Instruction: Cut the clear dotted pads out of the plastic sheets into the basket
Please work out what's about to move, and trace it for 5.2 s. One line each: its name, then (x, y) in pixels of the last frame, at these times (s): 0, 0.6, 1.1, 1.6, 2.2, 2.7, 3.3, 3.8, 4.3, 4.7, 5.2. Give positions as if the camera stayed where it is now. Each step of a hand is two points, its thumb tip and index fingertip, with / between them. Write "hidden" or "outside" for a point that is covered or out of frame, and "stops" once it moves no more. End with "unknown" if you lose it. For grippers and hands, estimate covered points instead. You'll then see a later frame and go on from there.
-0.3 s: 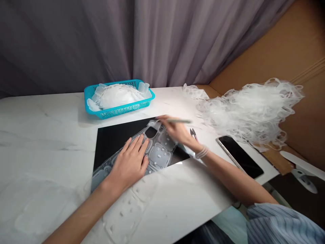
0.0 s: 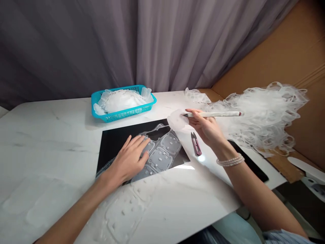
white craft knife: (212, 115) (167, 132) (166, 127) (166, 124) (179, 118) (180, 118) (172, 136) (214, 95) (223, 124) (229, 142) (203, 152)
clear plastic sheet of pads: (135, 176) (137, 175) (137, 175) (137, 170) (142, 169) (142, 169) (142, 169) (142, 169) (142, 169) (141, 169) (133, 169)
clear dotted pad: (177, 120) (161, 141) (163, 139) (157, 133) (145, 136) (143, 138) (138, 138) (128, 128) hidden hidden hidden
left hand: (147, 148)/(151, 139) (156, 132)/(159, 139) (164, 135)/(163, 137) (152, 127)/(153, 129) (137, 126)/(143, 126) (136, 128)/(142, 129) (127, 125)/(142, 128) (123, 124)/(127, 118) (136, 119)/(131, 103) (171, 167)/(175, 150) (163, 168)/(166, 150)
right hand: (194, 111)/(187, 110) (165, 125)/(169, 128) (160, 125)/(169, 126) (168, 121)/(170, 121) (154, 128)/(167, 122) (152, 128)/(165, 123) (141, 130)/(159, 130) (190, 80)/(172, 97) unknown

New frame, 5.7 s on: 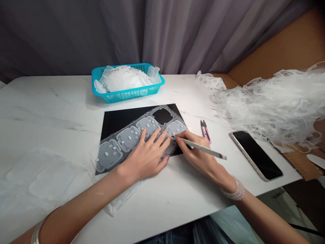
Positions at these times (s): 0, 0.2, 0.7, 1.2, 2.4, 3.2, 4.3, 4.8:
white craft knife: (201, 148) (195, 146) (190, 160) (211, 136) (198, 134) (197, 127) (281, 161) (278, 190)
clear dotted pad: (176, 128) (176, 128) (176, 128) (176, 127) (167, 135) (153, 133) (116, 91) hidden
left hand: (169, 156)/(174, 139) (169, 156)/(174, 139) (169, 156)/(174, 139) (167, 154)/(171, 137) (171, 130)/(173, 130) (137, 121)/(154, 119) (117, 94)/(116, 80) (149, 110)/(152, 90)
right hand: (178, 138)/(176, 141) (175, 137)/(173, 140) (178, 143)/(175, 149) (188, 129)/(181, 126) (183, 123)/(197, 128) (163, 126)/(181, 125) (241, 155)/(237, 162) unknown

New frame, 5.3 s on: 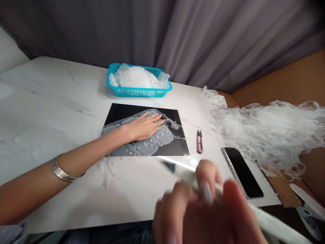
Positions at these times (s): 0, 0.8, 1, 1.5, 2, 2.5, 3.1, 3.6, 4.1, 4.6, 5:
white craft knife: (229, 200) (174, 155) (167, 158) (165, 162) (241, 144) (205, 185) (181, 138) (189, 133) (195, 133) (208, 137) (217, 134)
clear plastic sheet of pads: (136, 139) (133, 141) (131, 141) (131, 141) (132, 140) (130, 138) (130, 136) (133, 139) stops
clear dotted pad: (162, 137) (162, 137) (162, 137) (162, 137) (197, 126) (152, 144) (154, 141) (146, 133) (157, 128) (151, 133) (123, 88)
left hand: (159, 127)/(164, 120) (145, 147)/(153, 138) (145, 147)/(153, 138) (144, 148)/(152, 140) (144, 148)/(153, 138) (161, 133)/(161, 140) (159, 135)/(160, 139) (143, 122)/(152, 121) (141, 120)/(150, 121) (148, 129)/(154, 123) (124, 86)/(126, 77)
right hand: (235, 170)/(189, 167) (157, 142)/(154, 140) (156, 143)/(152, 143) (156, 144)/(150, 139) (216, 129)/(216, 125) (194, 166)/(160, 157) (172, 128)/(179, 132) (165, 125)/(179, 130) (168, 124)/(184, 129) (194, 115)/(193, 125) (209, 113)/(196, 115)

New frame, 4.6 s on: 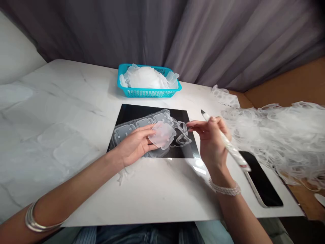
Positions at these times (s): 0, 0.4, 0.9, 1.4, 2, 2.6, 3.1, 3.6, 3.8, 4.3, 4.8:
white craft knife: (225, 141) (233, 138) (223, 141) (202, 134) (176, 139) (164, 147) (164, 150) (205, 140) (226, 135) (200, 144) (183, 134)
clear plastic sheet of pads: (142, 139) (142, 139) (142, 139) (146, 140) (144, 148) (141, 148) (141, 148) (142, 148) (140, 146) (141, 151) (141, 151)
clear dotted pad: (162, 135) (134, 90) hidden hidden hidden hidden hidden hidden hidden hidden hidden
clear dotted pad: (161, 121) (161, 121) (161, 121) (161, 121) (161, 121) (161, 121) (161, 121) (180, 120) (189, 119) (152, 142) (149, 144)
left hand: (159, 130)/(165, 124) (136, 88)/(138, 78) (169, 114)/(176, 99) (153, 135)/(154, 125) (152, 143)/(153, 132) (152, 142)/(154, 133) (150, 143)/(152, 131) (150, 143)/(152, 129) (153, 132)/(154, 129) (158, 134)/(159, 137) (157, 134)/(157, 135)
right hand: (210, 117)/(208, 128) (225, 115)/(209, 117) (207, 118)/(198, 120) (186, 123)/(183, 123) (157, 130)/(153, 130) (154, 134)/(151, 139) (155, 134)/(149, 132) unknown

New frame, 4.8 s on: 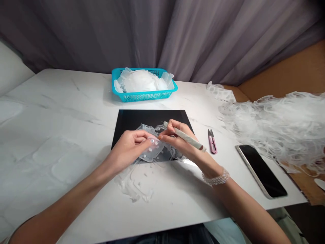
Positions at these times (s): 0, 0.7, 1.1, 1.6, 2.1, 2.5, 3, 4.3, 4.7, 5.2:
white craft knife: (185, 136) (188, 134) (190, 133) (192, 132) (197, 70) (189, 97) (192, 110) (183, 181) (185, 183) (203, 159)
clear plastic sheet of pads: (145, 159) (145, 159) (145, 159) (145, 159) (143, 161) (145, 157) (156, 143) (152, 139) stops
clear dotted pad: (151, 148) (148, 134) (153, 135) (156, 133) (176, 73) hidden hidden hidden hidden hidden
clear dotted pad: (162, 150) (162, 150) (162, 150) (162, 150) (162, 150) (162, 150) (162, 150) (162, 150) (162, 150) (168, 136)
left hand: (159, 140)/(159, 140) (141, 123)/(146, 121) (142, 125)/(148, 123) (142, 126)/(147, 123) (152, 147)/(158, 133) (155, 150)/(157, 134) (159, 136)/(161, 121) (158, 156)/(162, 149) stops
right hand: (161, 136)/(175, 134) (162, 129)/(176, 129) (164, 130)/(178, 130) (166, 130)/(181, 129) (178, 69)/(191, 69) (174, 97)/(186, 96) (190, 109)/(191, 111) (170, 159)/(160, 155) (173, 161)/(163, 153) (183, 143)/(172, 138)

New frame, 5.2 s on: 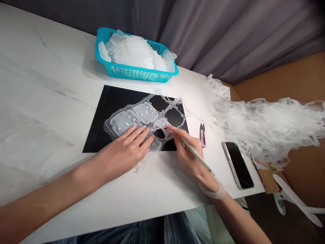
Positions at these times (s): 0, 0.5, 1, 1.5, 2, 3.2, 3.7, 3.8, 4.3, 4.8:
white craft knife: (195, 153) (238, 151) (206, 130) (177, 118) (187, 116) (202, 118) (184, 115) (184, 109) (195, 36) (165, 126)
clear plastic sheet of pads: (142, 125) (143, 122) (143, 122) (144, 121) (149, 124) (149, 124) (149, 124) (149, 124) (144, 129) (137, 127)
clear dotted pad: (161, 125) (191, 123) (155, 144) (159, 132) (155, 130) (173, 114) (148, 129) (147, 127) (163, 48) hidden
left hand: (146, 146)/(153, 136) (158, 124)/(156, 131) (162, 135)/(160, 131) (159, 122)/(158, 119) (148, 116)/(156, 113) (141, 110)/(152, 114) (138, 104)/(159, 115) (139, 104)/(156, 112) (144, 134)/(150, 121) (146, 144)/(149, 131)
right hand: (176, 134)/(166, 127) (208, 133)/(200, 125) (192, 118)/(179, 127) (179, 120)/(176, 123) (164, 124)/(164, 129) (175, 116)/(172, 120) (164, 120)/(161, 124) (162, 117)/(163, 123) (184, 30)/(172, 52) (143, 119)/(143, 116)

